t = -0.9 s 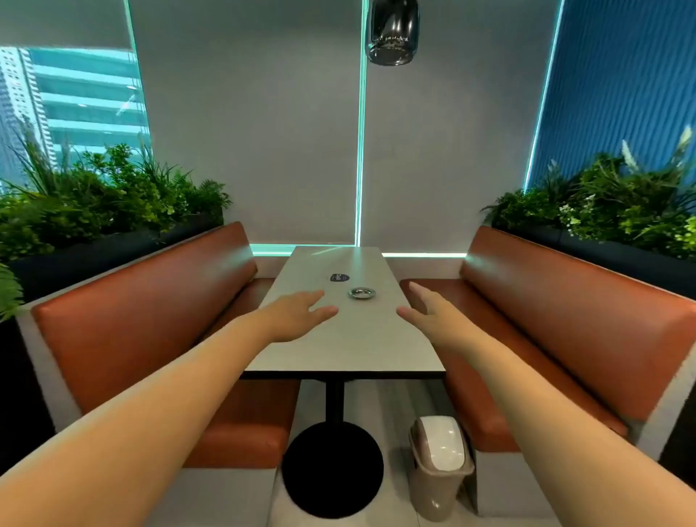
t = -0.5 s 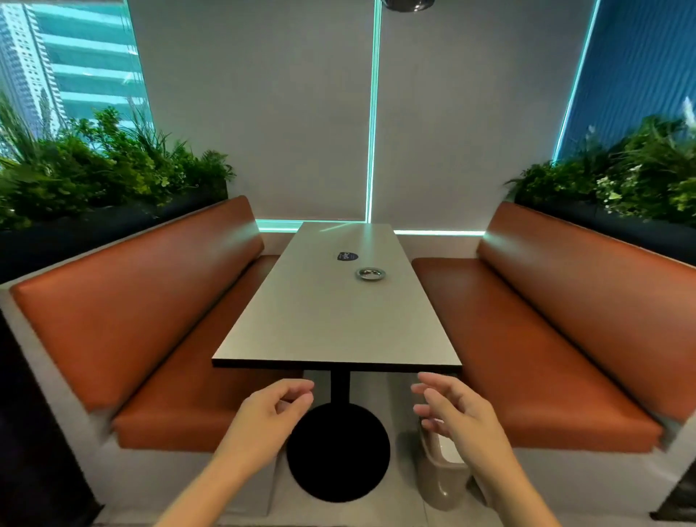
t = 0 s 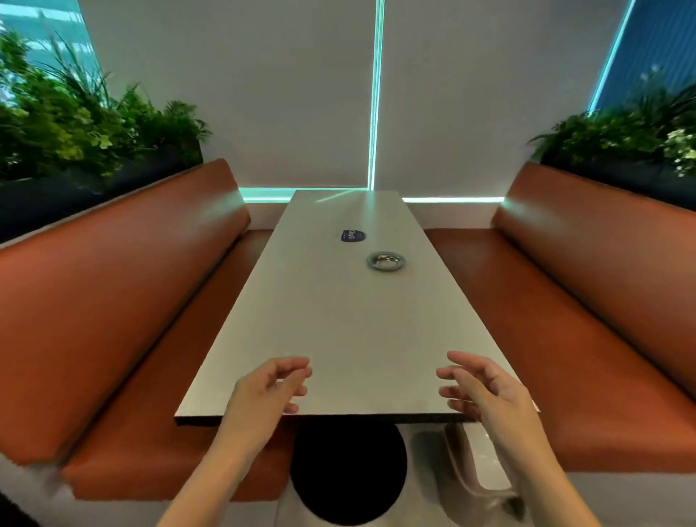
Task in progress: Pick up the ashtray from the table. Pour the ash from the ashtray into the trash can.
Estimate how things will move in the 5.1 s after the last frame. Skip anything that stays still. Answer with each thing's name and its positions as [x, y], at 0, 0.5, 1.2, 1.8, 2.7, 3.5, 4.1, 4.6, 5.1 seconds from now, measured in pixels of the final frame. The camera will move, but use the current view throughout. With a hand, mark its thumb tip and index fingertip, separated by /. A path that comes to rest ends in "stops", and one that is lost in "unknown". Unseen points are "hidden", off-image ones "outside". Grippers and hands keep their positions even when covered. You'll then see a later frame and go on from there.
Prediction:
round metal ashtray: [385, 261] [385, 261] [385, 261] [385, 261] [461, 312] [641, 452] [554, 484] [514, 484] [494, 468]
white trash can swing lid: [486, 456] [486, 456] [486, 456] [486, 456] [486, 456] [486, 456] [486, 456] [486, 441] [484, 424]
left hand: [301, 367]/[311, 359] [336, 278]/[342, 273] [364, 252]/[361, 252] [366, 259]/[364, 258] [427, 302]/[430, 295] [583, 427]/[592, 432] [498, 446]/[482, 424] [481, 449]/[468, 413] [481, 438]/[467, 406]
right hand: [456, 368]/[443, 357] [413, 283]/[405, 274] [403, 260]/[403, 257] [396, 262]/[398, 260] [481, 321]/[483, 311] [673, 469]/[667, 454] [573, 491]/[571, 483] [531, 489]/[526, 485] [502, 467]/[501, 465]

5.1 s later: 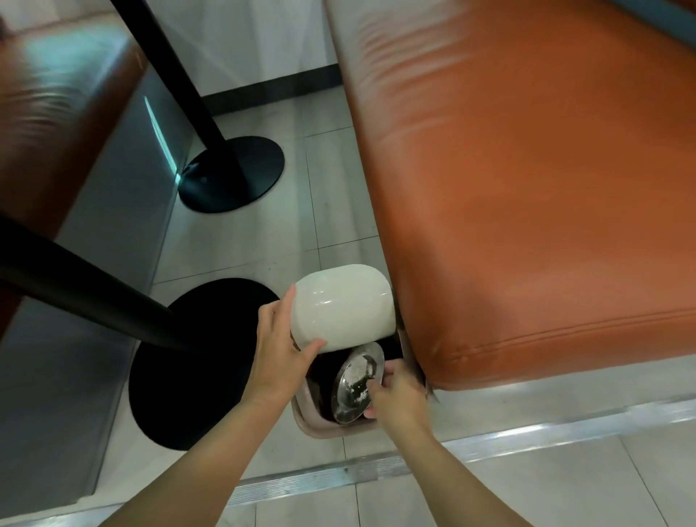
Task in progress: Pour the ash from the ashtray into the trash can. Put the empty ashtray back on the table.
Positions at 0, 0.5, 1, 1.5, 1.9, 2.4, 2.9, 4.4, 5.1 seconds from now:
round metal ashtray: [358, 382] [337, 379] [354, 386] [349, 379] [349, 371] hidden hidden outside outside
white trash can swing lid: [343, 308] [342, 308] [343, 308] [344, 318] [346, 374] [346, 374] [346, 374] hidden hidden
left hand: [323, 341]/[295, 283] [320, 341]/[295, 285] [321, 343]/[296, 286] [299, 340]/[294, 319] [279, 352]/[292, 334] unknown
right hand: [373, 379]/[375, 374] [365, 377]/[350, 364] [375, 399]/[357, 388] [380, 378]/[375, 371] [398, 370]/[395, 359] unknown

